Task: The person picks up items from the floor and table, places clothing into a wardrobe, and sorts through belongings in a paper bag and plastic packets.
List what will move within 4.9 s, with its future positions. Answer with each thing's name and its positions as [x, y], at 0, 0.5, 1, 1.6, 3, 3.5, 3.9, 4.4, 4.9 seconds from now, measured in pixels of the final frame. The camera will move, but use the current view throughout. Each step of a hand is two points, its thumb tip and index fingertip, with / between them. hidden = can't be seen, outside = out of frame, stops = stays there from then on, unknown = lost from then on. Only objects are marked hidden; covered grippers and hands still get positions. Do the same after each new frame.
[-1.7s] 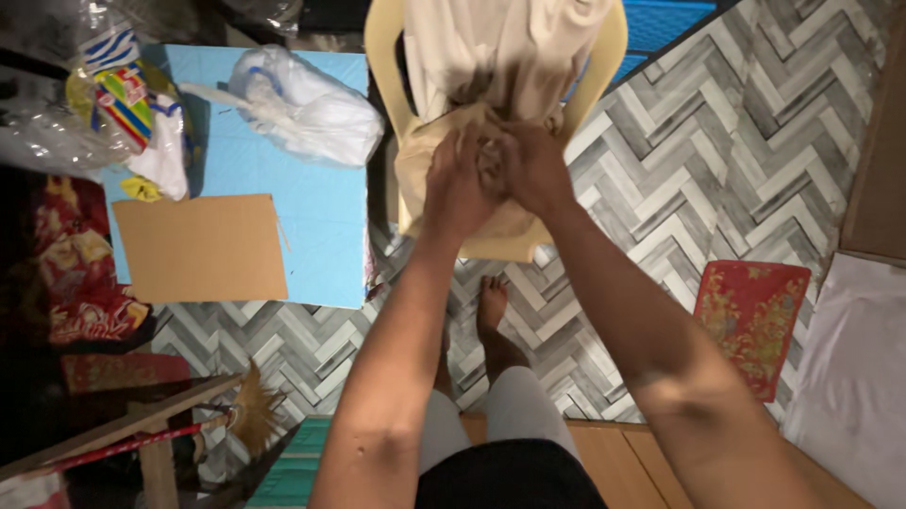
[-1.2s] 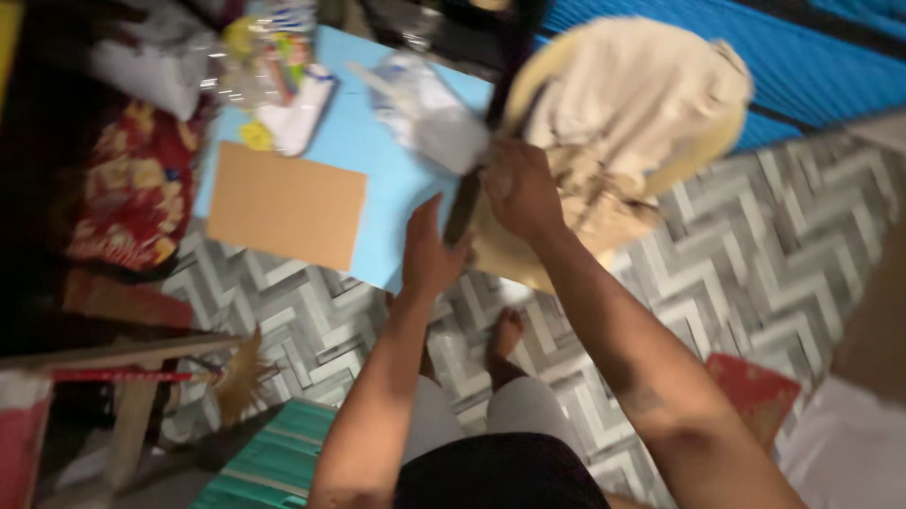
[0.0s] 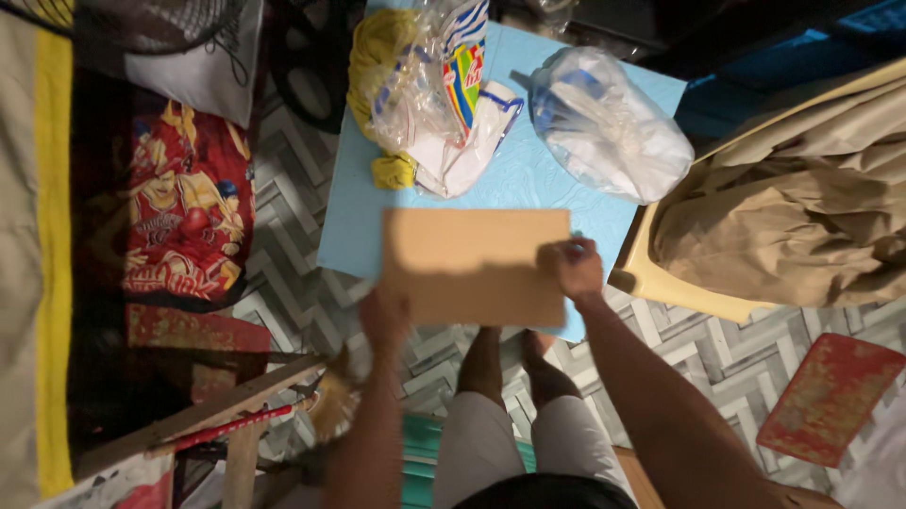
brown cardboard sheet: [477, 266] [550, 245] [559, 237] stops
clear plastic packet with colorful print: [432, 78] [432, 78] [432, 78] [427, 102] [453, 83] stops
left hand: [408, 300]/[384, 283] [482, 267]/[457, 242] [437, 172]/[373, 145] [438, 158]/[404, 132] [556, 242]/[486, 174] unknown
right hand: [556, 251]/[574, 243] [627, 258]/[640, 248] [540, 182]/[564, 147] [439, 129]/[453, 74] unknown

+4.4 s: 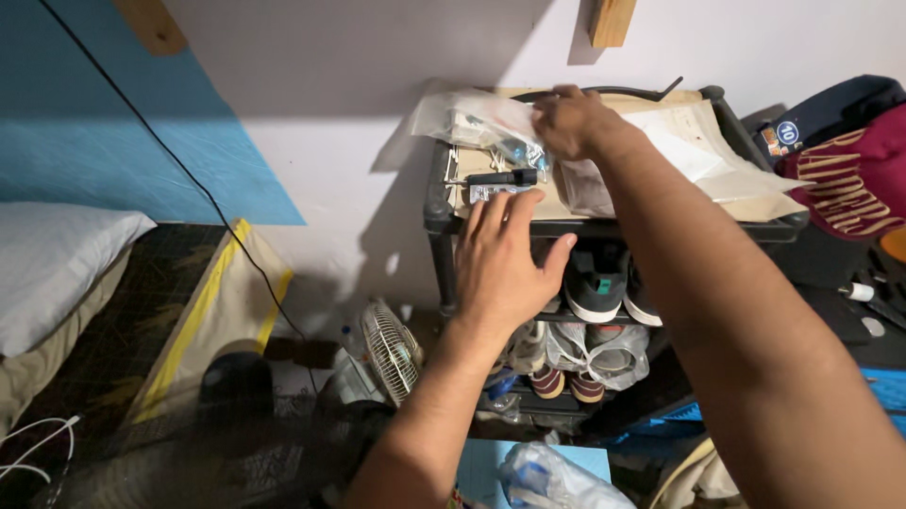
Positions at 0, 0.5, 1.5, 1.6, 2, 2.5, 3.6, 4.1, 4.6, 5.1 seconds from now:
black curved neckband: [602, 92] [582, 79] [684, 16] [666, 57] [595, 319] [593, 429] outside outside outside outside
left hand: [569, 238]/[539, 193] [561, 238]/[530, 191] [620, 173]/[565, 83] [652, 196]/[572, 73] [607, 342]/[557, 264] [556, 384]/[581, 388] [552, 479]/[564, 483] [547, 498]/[568, 489] outside outside
right hand: [534, 118]/[534, 104] [574, 106]/[561, 93] [734, 9]/[709, 7] [728, 45]/[703, 49] [650, 287]/[634, 289] [640, 383]/[632, 377] outside outside outside outside

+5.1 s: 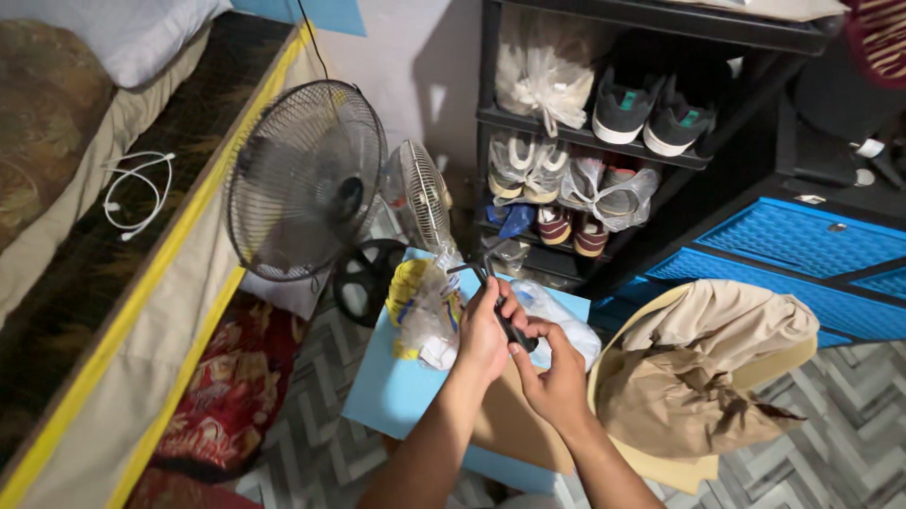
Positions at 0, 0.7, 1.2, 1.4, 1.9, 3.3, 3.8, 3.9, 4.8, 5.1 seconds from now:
brown cardboard sheet: [517, 424] [517, 424] [517, 424] [517, 424] [517, 424] outside outside outside outside outside
light blue table: [467, 375] [467, 375] [467, 375] [467, 375] [478, 351] [444, 445] outside outside outside outside
black curved neckband: [501, 308] [415, 307] [411, 321] [408, 323] [365, 317] [350, 358] [427, 386] [445, 395] [535, 459] [538, 456]
left hand: [491, 281]/[504, 295] [422, 297]/[429, 317] [417, 321]/[414, 340] [414, 325]/[414, 338] [371, 322]/[361, 331] [361, 357]/[351, 363] [435, 394]/[429, 393] [453, 404]/[446, 404] [539, 467]/[535, 461] [542, 465]/[539, 458]
right hand: [513, 346]/[527, 331] [402, 353]/[417, 331] [461, 369]/[468, 363] [483, 359]/[489, 354] [567, 390]/[594, 388] outside outside outside outside outside

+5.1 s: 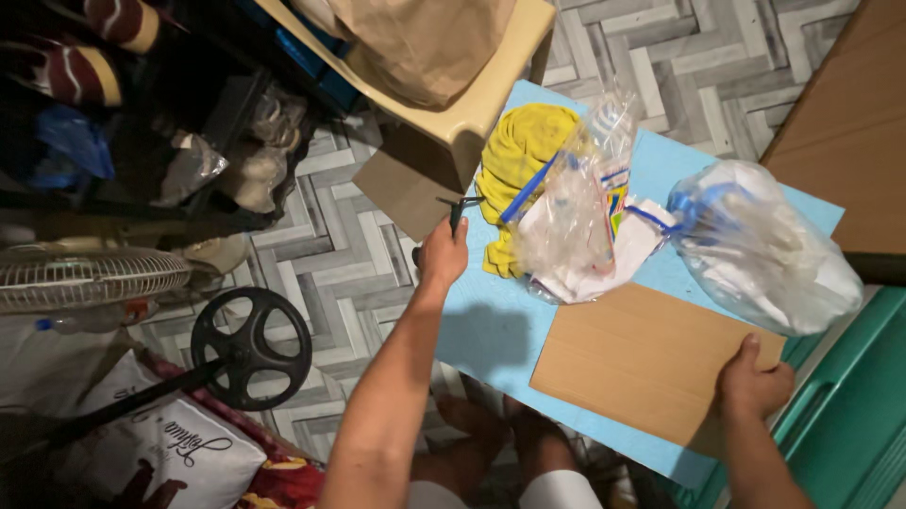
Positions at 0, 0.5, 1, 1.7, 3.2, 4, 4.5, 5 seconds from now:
brown cardboard sheet: [654, 368] [624, 367] [624, 367] hidden hidden hidden hidden hidden
light blue table: [623, 283] [595, 276] [595, 276] [595, 276] hidden hidden hidden hidden
black curved neckband: [454, 221] [426, 236] [257, 310] outside hidden outside hidden hidden
left hand: [463, 219]/[460, 220] [438, 235]/[437, 240] [261, 300]/[301, 295] outside unknown
right hand: [746, 339]/[756, 362] [691, 328]/[734, 321] [318, 279]/[322, 245] outside unknown

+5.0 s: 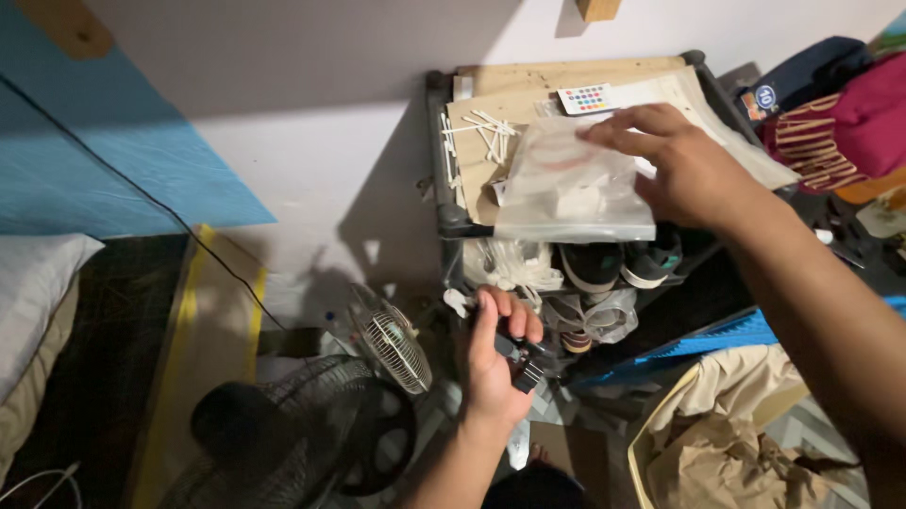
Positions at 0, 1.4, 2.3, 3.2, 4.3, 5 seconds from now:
black curved neckband: [518, 361] [514, 186] [557, 197] [574, 279] [697, 271] [678, 191]
small black clip with white tip: [471, 311] [641, 241] [603, 216] hidden hidden hidden
clear zip bag with coiled orange wire: [573, 181] [597, 170] [605, 173] [585, 186] [582, 188] [586, 157]
left hand: [484, 297]/[502, 312] [563, 214]/[543, 197] [578, 203]/[555, 206] [587, 278]/[587, 253] [584, 306]/[582, 277] [566, 188]/[562, 127]
right hand: [637, 182]/[591, 142] [690, 259]/[685, 246] [636, 233]/[613, 194] [577, 282]/[579, 249] [795, 320]/[799, 308] [723, 224]/[728, 228]

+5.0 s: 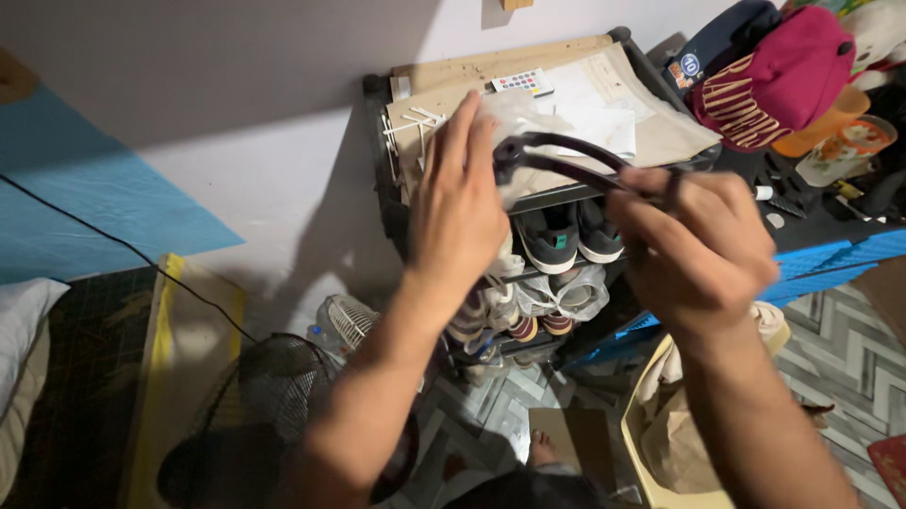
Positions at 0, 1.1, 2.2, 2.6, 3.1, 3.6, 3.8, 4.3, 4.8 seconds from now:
black curved neckband: [580, 163] [513, 176] [521, 183] [499, 190] [506, 178] [553, 246] [554, 266] [557, 290] [574, 335]
clear zip bag with coiled orange wire: [512, 141] [474, 141] [504, 156] [493, 160] [496, 165] [533, 239] [532, 261] [526, 286] [546, 323]
left hand: [498, 174]/[483, 115] [475, 178]/[516, 130] [518, 219]/[503, 158] [507, 229]/[485, 159] [491, 240]/[444, 190] [443, 267]/[457, 233] [475, 282]/[460, 236] [486, 318]/[450, 273] [499, 353]/[479, 303]
right hand: [626, 189]/[626, 192] [535, 214]/[522, 195] [561, 200]/[587, 158] [525, 175]/[539, 146] [549, 175]/[551, 159] [621, 238]/[628, 219] [604, 259]/[617, 230] [588, 350]/[625, 263] [584, 347]/[607, 315]

